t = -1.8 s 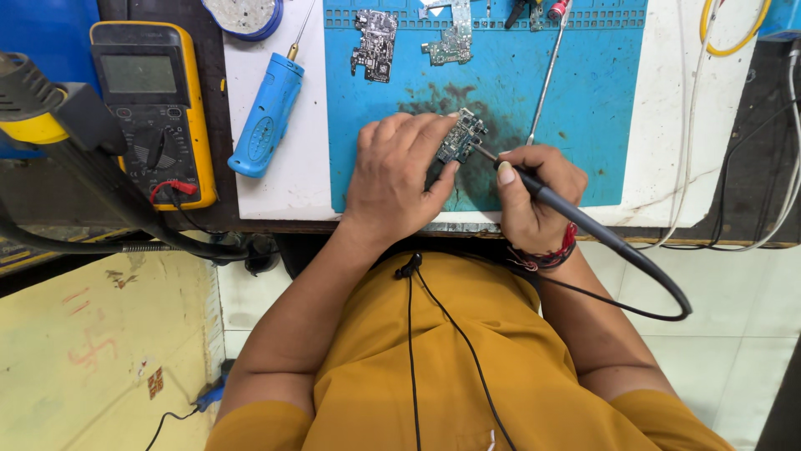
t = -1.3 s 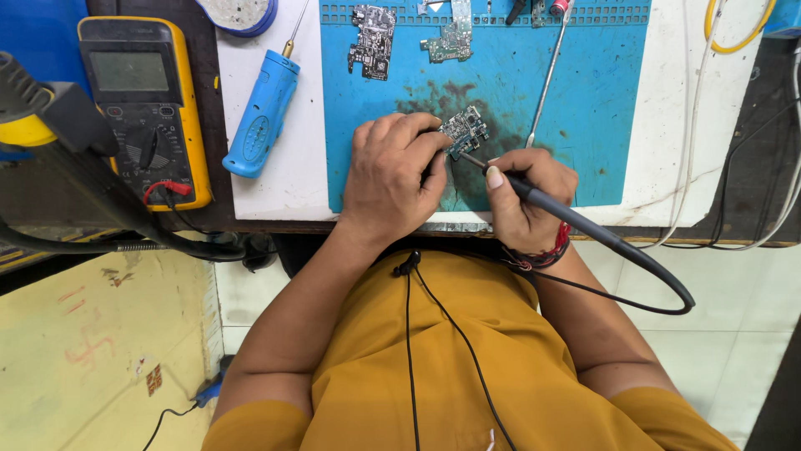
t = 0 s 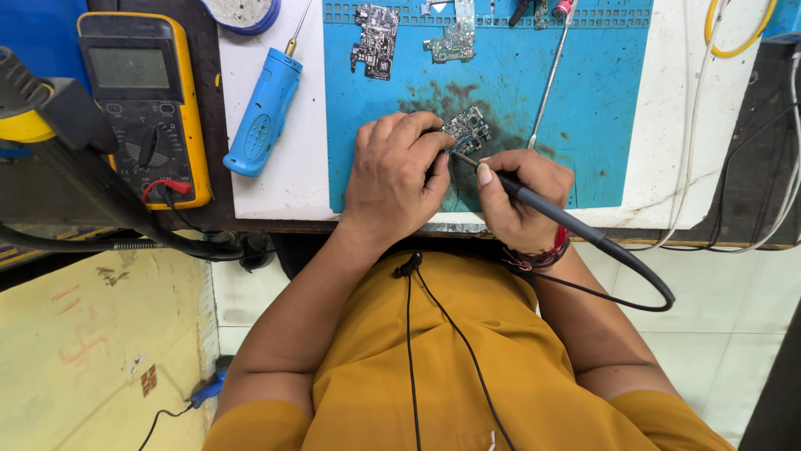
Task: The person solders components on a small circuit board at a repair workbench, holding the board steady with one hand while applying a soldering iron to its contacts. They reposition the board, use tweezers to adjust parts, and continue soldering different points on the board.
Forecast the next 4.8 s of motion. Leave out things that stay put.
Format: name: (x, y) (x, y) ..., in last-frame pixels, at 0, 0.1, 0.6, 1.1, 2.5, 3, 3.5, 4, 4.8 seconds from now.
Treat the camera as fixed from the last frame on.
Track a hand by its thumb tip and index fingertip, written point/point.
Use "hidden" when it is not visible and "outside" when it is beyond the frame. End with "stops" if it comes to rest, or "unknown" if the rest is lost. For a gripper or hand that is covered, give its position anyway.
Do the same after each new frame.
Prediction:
black soldering iron: (536, 202) (537, 203) (536, 205) (536, 206) (422, 146) (427, 156) (425, 160) stops
left hand: (444, 160)/(448, 141) (444, 160)/(448, 141) (445, 161)/(448, 142) (445, 163)/(449, 142) (445, 167)/(446, 168) stops
right hand: (486, 164)/(493, 166) (486, 165)/(493, 167) (486, 165)/(491, 170) (486, 167)/(493, 172) (521, 274)/(535, 253) (549, 307)/(551, 295) (576, 275)/(582, 268) (537, 296)/(536, 278) (529, 294)/(547, 267)

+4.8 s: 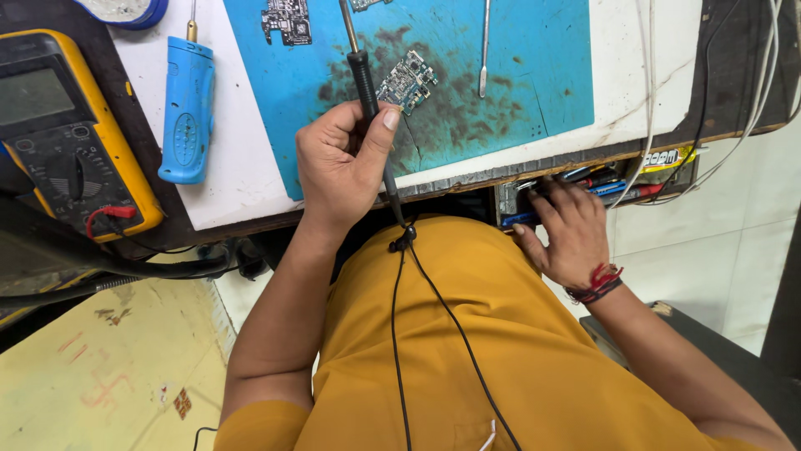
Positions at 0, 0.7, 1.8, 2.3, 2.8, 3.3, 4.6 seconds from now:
black soldering iron: (370, 106) (371, 121) (368, 116) (367, 115) (365, 114) (365, 112) (415, 116)
metal tweezers: hidden hidden hidden hidden hidden (602, 202) (447, 40)
left hand: (392, 114)/(396, 114) (393, 124)/(396, 130) (389, 123)/(392, 128) (389, 122)/(392, 127) (386, 120)/(390, 127) (386, 118)/(389, 123) (435, 138)/(437, 126)
right hand: (519, 227)/(532, 194) (600, 189)/(603, 181) (589, 191)/(571, 178) (595, 192)/(577, 171) (597, 190)/(594, 181) (640, 210)/(638, 192) (507, 187)/(522, 171)

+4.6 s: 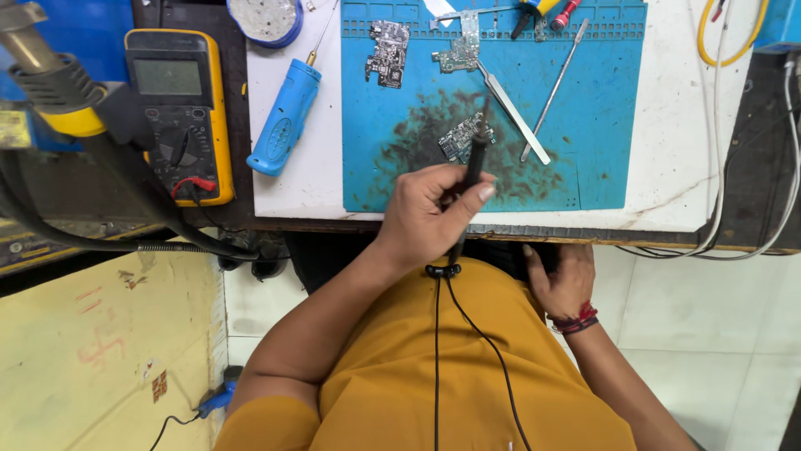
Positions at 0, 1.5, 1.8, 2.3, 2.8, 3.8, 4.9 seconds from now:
black soldering iron: (473, 169) (596, 123) (554, 177) (519, 123) (510, 125) (515, 124) (523, 121)
small green circuit board: (464, 139) (464, 139) (471, 138) (470, 139) (467, 140) (469, 140) (450, 118)
metal tweezers: (516, 116) (532, 110) (493, 185) hidden hidden hidden (370, 117)
left hand: (487, 191)/(489, 181) (479, 226)/(483, 210) (448, 185)/(479, 145) (390, 127)/(381, 107) outside/(251, 13) outside/(248, 13) (421, 122)/(416, 116)
right hand: (531, 250)/(548, 238) (561, 134)/(572, 132) (518, 207)/(526, 219) (461, 173)/(501, 130) (461, 170)/(492, 125) (463, 170)/(497, 127) (497, 142)/(523, 90)

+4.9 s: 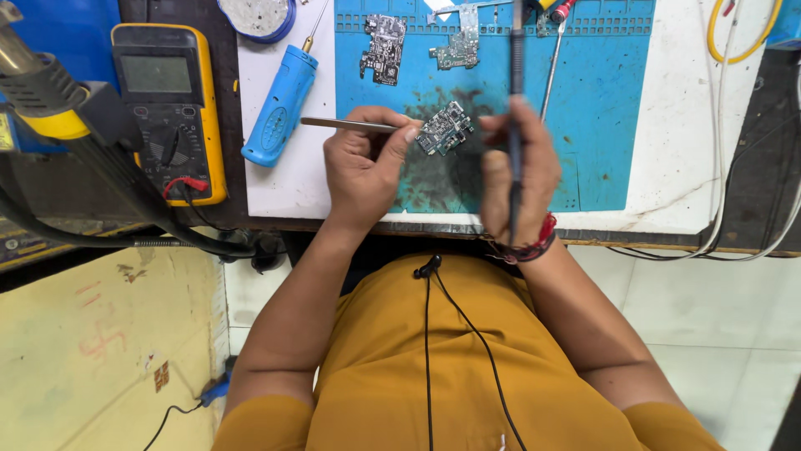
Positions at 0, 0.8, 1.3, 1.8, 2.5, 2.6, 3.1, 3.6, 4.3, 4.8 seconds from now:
black soldering iron: (516, 132) (507, 175) (522, 190) (523, 190) (515, 197) (515, 196) (511, 198) (512, 197) (501, 194) (505, 194)
metal tweezers: (359, 127) (380, 123) (386, 126) (386, 124) (380, 121) stops
left hand: (412, 130)/(407, 123) (426, 127)/(422, 122) (427, 128)/(423, 123) (427, 128)/(422, 126) (421, 128)/(413, 127) stops
right hand: (489, 152)/(516, 99) (486, 160)/(501, 138) (482, 154)/(490, 157) (484, 152)/(490, 156) (472, 161)/(479, 165) (473, 159)/(480, 161) (470, 162)/(477, 164) (472, 161)/(478, 163) (460, 170)/(470, 143) (464, 160)/(467, 158)

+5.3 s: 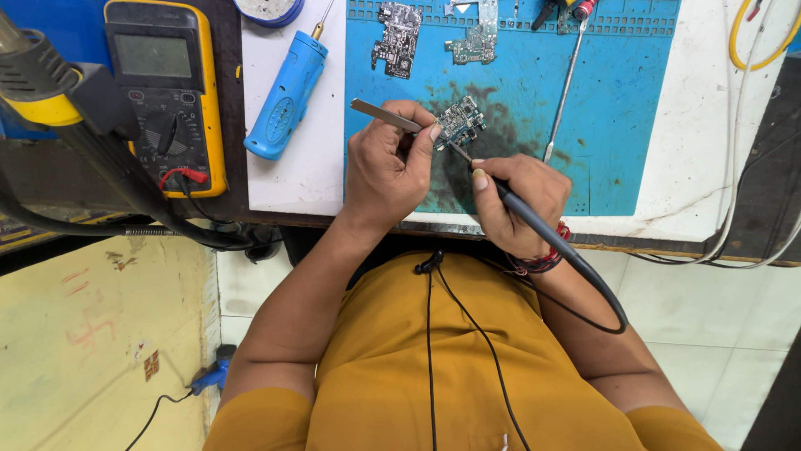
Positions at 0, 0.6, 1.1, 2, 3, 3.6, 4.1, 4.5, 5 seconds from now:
black soldering iron: (521, 208) (517, 208) (518, 208) (518, 208) (523, 205) (476, 164) (520, 196) (515, 200) (512, 199)
small green circuit board: (459, 123) (459, 123) (459, 123) (459, 123) (459, 123) (455, 135) (456, 143) stops
right hand: (481, 169)/(483, 169) (478, 170)/(481, 168) (476, 170)/(479, 168) (478, 170)/(479, 168) (486, 166)/(486, 162) (454, 155)/(462, 112) (481, 157)/(493, 144) (470, 167)/(481, 161) (469, 165)/(479, 162)

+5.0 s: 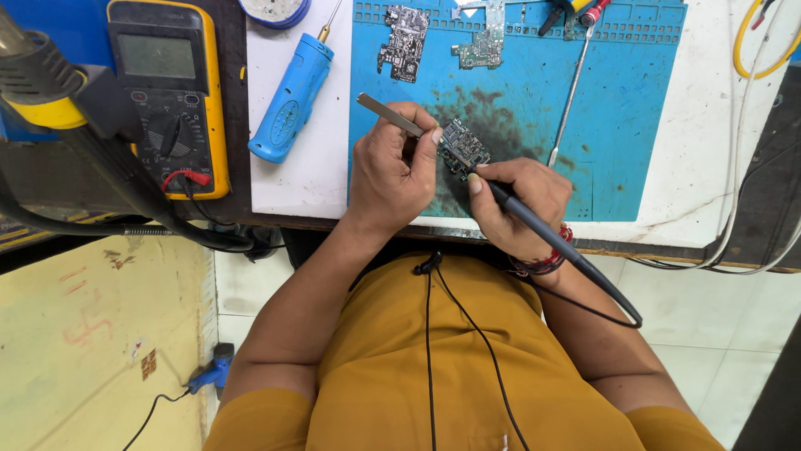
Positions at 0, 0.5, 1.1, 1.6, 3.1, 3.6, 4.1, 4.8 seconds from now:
black soldering iron: (518, 209) (519, 209) (520, 213) (522, 226) (519, 219) (518, 217) (516, 214) (517, 210)

